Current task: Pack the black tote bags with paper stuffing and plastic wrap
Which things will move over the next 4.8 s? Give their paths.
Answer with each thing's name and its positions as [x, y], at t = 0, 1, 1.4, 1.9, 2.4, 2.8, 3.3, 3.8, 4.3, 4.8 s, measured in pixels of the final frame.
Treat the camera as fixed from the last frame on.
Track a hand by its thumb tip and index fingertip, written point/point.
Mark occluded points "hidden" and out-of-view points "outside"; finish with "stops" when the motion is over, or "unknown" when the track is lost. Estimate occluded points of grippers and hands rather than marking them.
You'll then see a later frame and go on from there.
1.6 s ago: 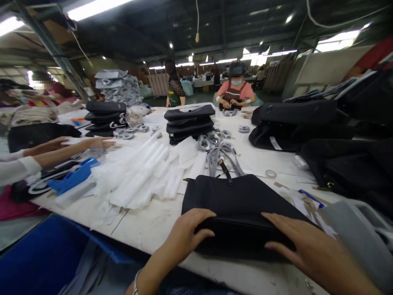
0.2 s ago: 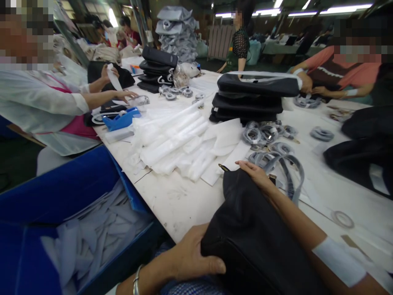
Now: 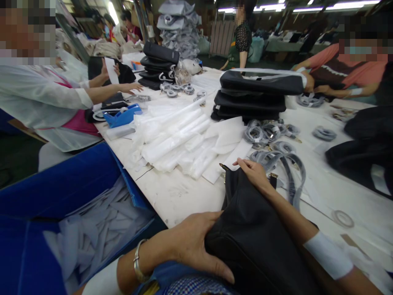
black tote bag: [258, 238] [251, 232] [251, 227] [250, 228] [251, 231] [249, 224] [254, 219] [248, 216] [239, 226] [236, 216]
left hand: [238, 292]/[243, 230] [229, 204]/[240, 209] [243, 173]/[243, 187] [250, 183]/[246, 183] [245, 184]/[240, 170] [231, 193]/[232, 195] [241, 212]/[241, 216] [232, 216]/[238, 215] [211, 208]/[213, 209] [221, 202]/[230, 190]
right hand: [239, 159]/[235, 165] [252, 194]/[236, 198] [249, 197]/[237, 200] [252, 202]/[241, 202] [252, 183]/[246, 192] [253, 185]/[246, 191] unknown

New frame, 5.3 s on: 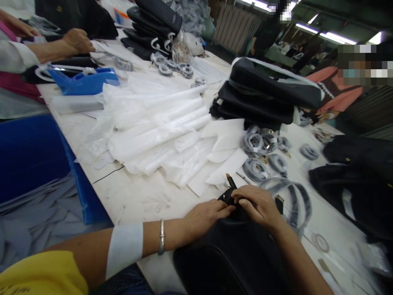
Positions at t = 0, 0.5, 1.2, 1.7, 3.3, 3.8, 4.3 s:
black tote bag: [233, 254] [237, 252] [235, 258] [239, 260] [266, 246] [267, 232] outside
left hand: [227, 223]/[236, 211] [229, 231]/[241, 212] [236, 217]/[244, 207] [228, 227]/[238, 216] [224, 247]/[227, 226] unknown
right hand: [240, 201]/[234, 200] [255, 199]/[247, 209] [252, 193]/[245, 206] [236, 180]/[237, 194] [217, 179]/[220, 182] [217, 180]/[218, 182] [316, 258]/[301, 235]

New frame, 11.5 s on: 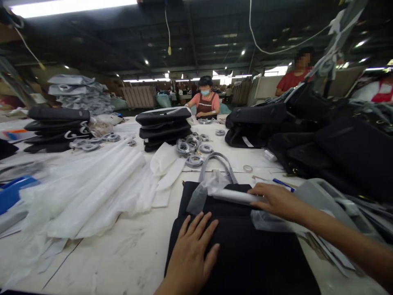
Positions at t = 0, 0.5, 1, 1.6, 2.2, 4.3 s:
black tote bag: [236, 242] [236, 243] [233, 244] [238, 245] [242, 245] [236, 228]
rolled white wrapping sheet: [239, 197] [239, 207] [243, 209] [226, 212] [206, 214] [221, 215]
left hand: [217, 244]/[219, 221] [212, 225]/[210, 205] [213, 222]/[208, 205] [209, 222]/[209, 208] [204, 214]/[204, 209] [184, 217]/[186, 212]
right hand: [253, 202]/[247, 195] [229, 216]/[219, 206] unknown

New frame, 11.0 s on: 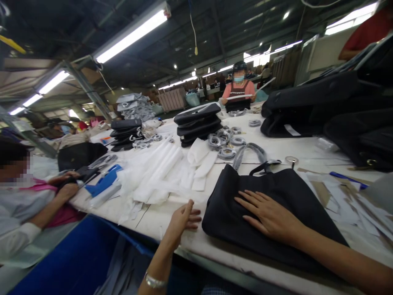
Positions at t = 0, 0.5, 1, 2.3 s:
translucent plastic strip: [175, 195] [183, 196] [239, 190] [241, 204]
left hand: [193, 199]/[196, 206] [183, 190]/[185, 185] [235, 194]/[239, 186] [240, 208]/[248, 198]

